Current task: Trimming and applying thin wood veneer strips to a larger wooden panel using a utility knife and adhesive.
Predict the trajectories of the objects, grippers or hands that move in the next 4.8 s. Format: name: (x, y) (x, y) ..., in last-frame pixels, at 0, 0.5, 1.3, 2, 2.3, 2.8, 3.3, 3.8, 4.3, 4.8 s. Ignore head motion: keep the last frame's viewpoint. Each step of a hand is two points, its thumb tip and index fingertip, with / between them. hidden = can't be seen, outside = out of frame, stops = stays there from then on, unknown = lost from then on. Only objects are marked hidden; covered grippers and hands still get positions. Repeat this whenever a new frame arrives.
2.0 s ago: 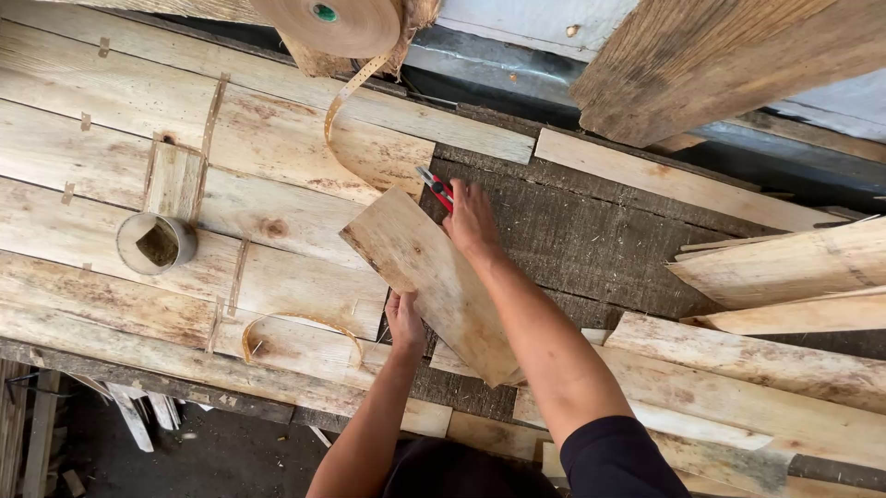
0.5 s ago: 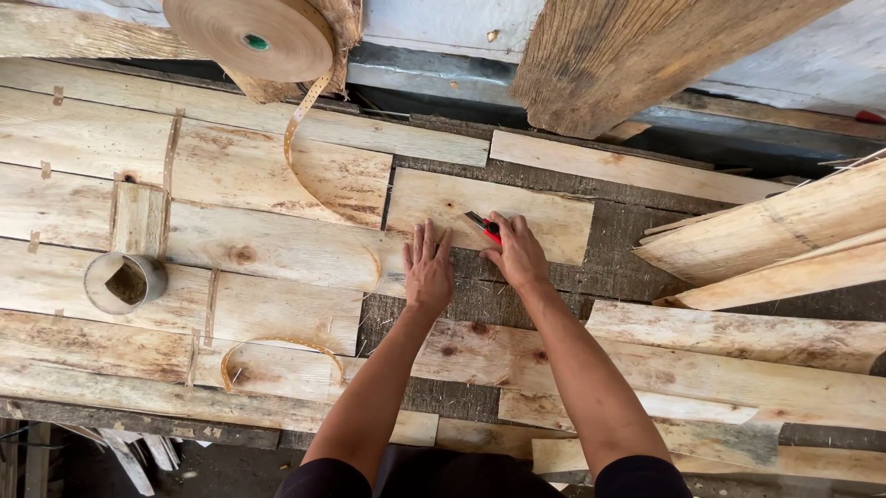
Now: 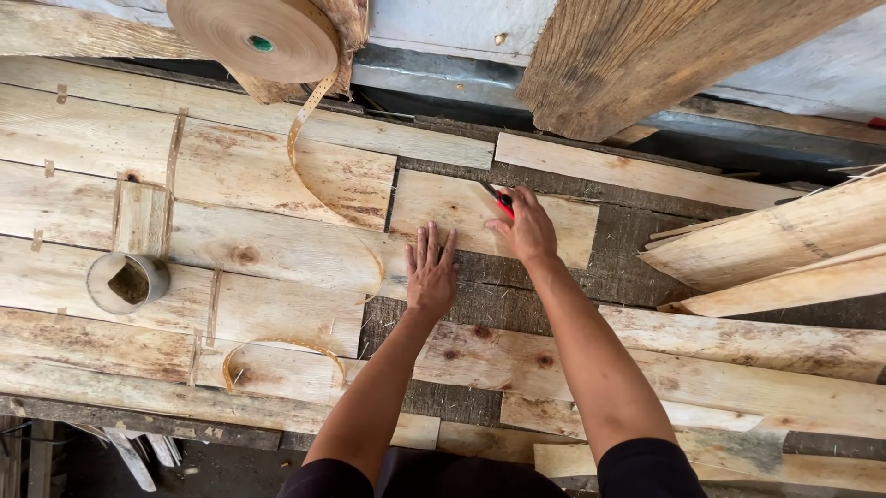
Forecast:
red utility knife: (505, 205) (504, 177) (508, 171) (488, 187) (485, 186) (495, 183) (513, 161) stops
left hand: (454, 263)/(452, 227) (457, 265)/(453, 227) (465, 262)/(453, 224) (469, 261)/(454, 222) (466, 239)/(451, 215) (475, 193)/(468, 160) stops
right hand: (485, 227)/(508, 189) (490, 194)/(506, 180) (490, 186)/(507, 175) (482, 189)/(487, 177) (483, 192)/(487, 171) (491, 185)/(496, 173) (507, 167)/(514, 155) (504, 168)/(517, 143) stops

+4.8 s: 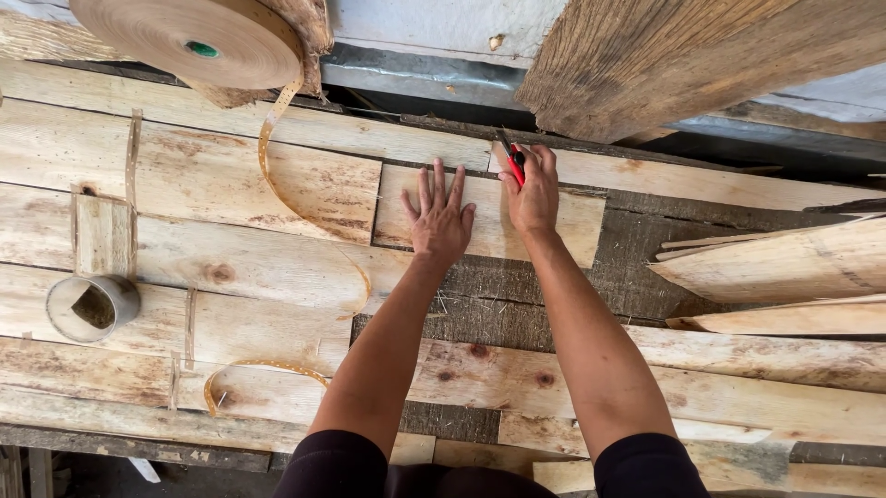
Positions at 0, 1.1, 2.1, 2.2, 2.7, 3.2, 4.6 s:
red utility knife: (515, 163) (507, 229) (498, 242) (498, 242) (504, 241) (545, 233) (550, 232)
right hand: (500, 175)/(519, 145) (487, 235)/(503, 215) (477, 259)/(499, 215) (478, 259)/(499, 215) (479, 258)/(505, 215) (539, 232)/(549, 213) (542, 233)/(556, 210)

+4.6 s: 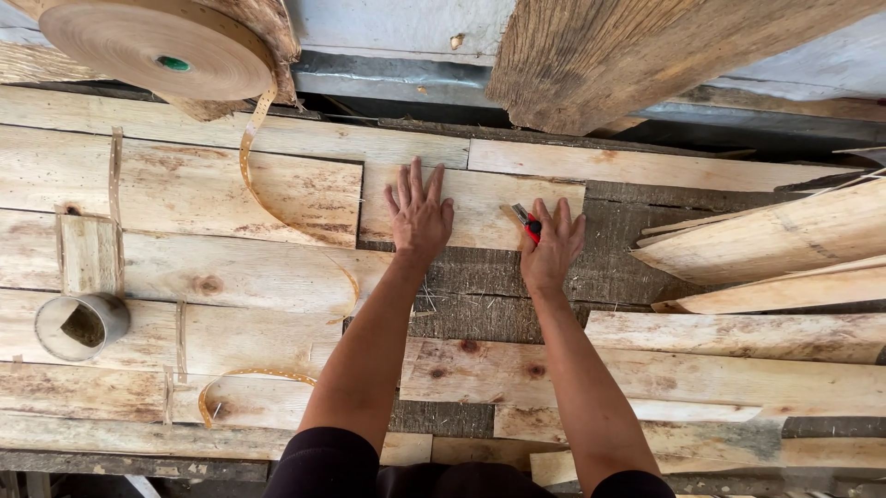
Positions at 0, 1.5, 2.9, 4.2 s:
red utility knife: (532, 227) (555, 179) (555, 176) (615, 181)
left hand: (448, 197)/(437, 162) (478, 199)/(471, 164) stops
right hand: (524, 229)/(536, 205) (580, 188)/(550, 168) (582, 185)/(549, 166) (627, 198)/(622, 178)

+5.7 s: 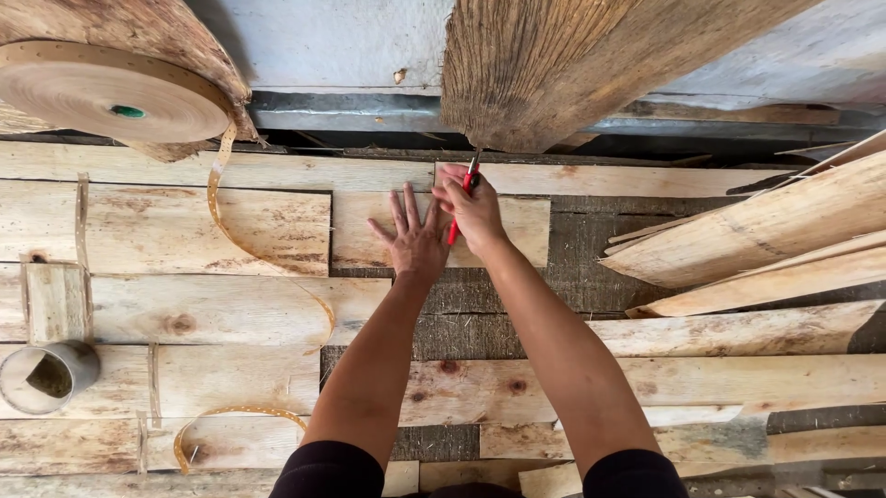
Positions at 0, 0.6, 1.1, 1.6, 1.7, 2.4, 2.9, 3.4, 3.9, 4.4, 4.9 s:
red utility knife: (467, 190) (526, 196) (519, 198) (516, 198) (515, 198) (525, 197) (543, 198) (508, 197) (544, 194) (501, 197) (485, 289)
right hand: (449, 181)/(446, 169) (550, 208)/(519, 188) (543, 207)/(513, 189) (539, 207)/(508, 191) (539, 208)/(508, 190) (551, 205)/(519, 183) (568, 206)/(538, 188) (533, 204)/(503, 188) (561, 207)/(547, 193) (498, 205)/(504, 199) (473, 290)/(488, 271)

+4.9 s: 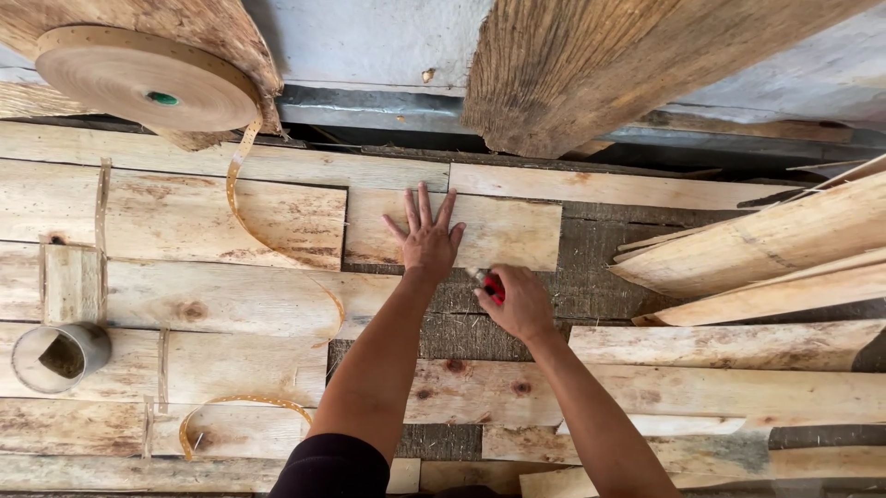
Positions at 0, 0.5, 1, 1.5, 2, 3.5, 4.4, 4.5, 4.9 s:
left hand: (463, 221)/(453, 188) (472, 283)/(454, 195) (474, 282)/(454, 196) (474, 283)/(454, 197) (473, 281)/(449, 197) (472, 269)/(443, 192) (365, 241)/(349, 212) (366, 240)/(350, 211) (355, 246)/(345, 212)
right hand: (481, 288)/(496, 269) (493, 276)/(527, 235) (496, 275)/(525, 237) (494, 269)/(525, 232) (453, 217)/(470, 179) (451, 216)/(457, 183) (434, 224)/(455, 183) stops

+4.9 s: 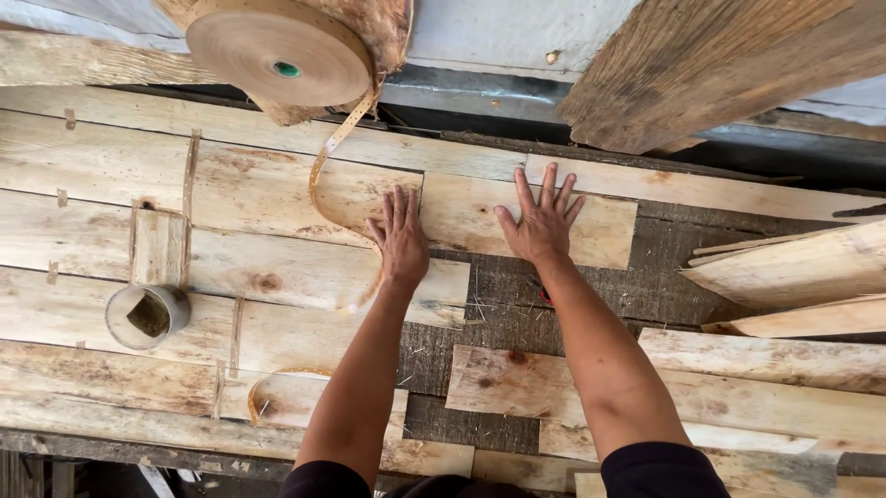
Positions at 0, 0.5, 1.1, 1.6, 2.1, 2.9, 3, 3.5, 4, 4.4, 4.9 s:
left hand: (417, 223)/(410, 188) (408, 230)/(412, 185) (410, 206)/(409, 185) (400, 192)/(357, 143) (400, 185)/(371, 141) (399, 178)/(381, 143) (425, 180)/(388, 144) (475, 186)/(460, 150) (520, 202)/(526, 168) stops
right hand: (496, 208)/(519, 168) (493, 208)/(516, 169) (493, 209)/(517, 169) (490, 208)/(514, 168) (491, 207)/(516, 167) (492, 207)/(518, 167) (493, 208)/(519, 168) (493, 208)/(528, 166) (530, 200)/(551, 168) (575, 208)/(623, 198) (572, 210)/(620, 198)

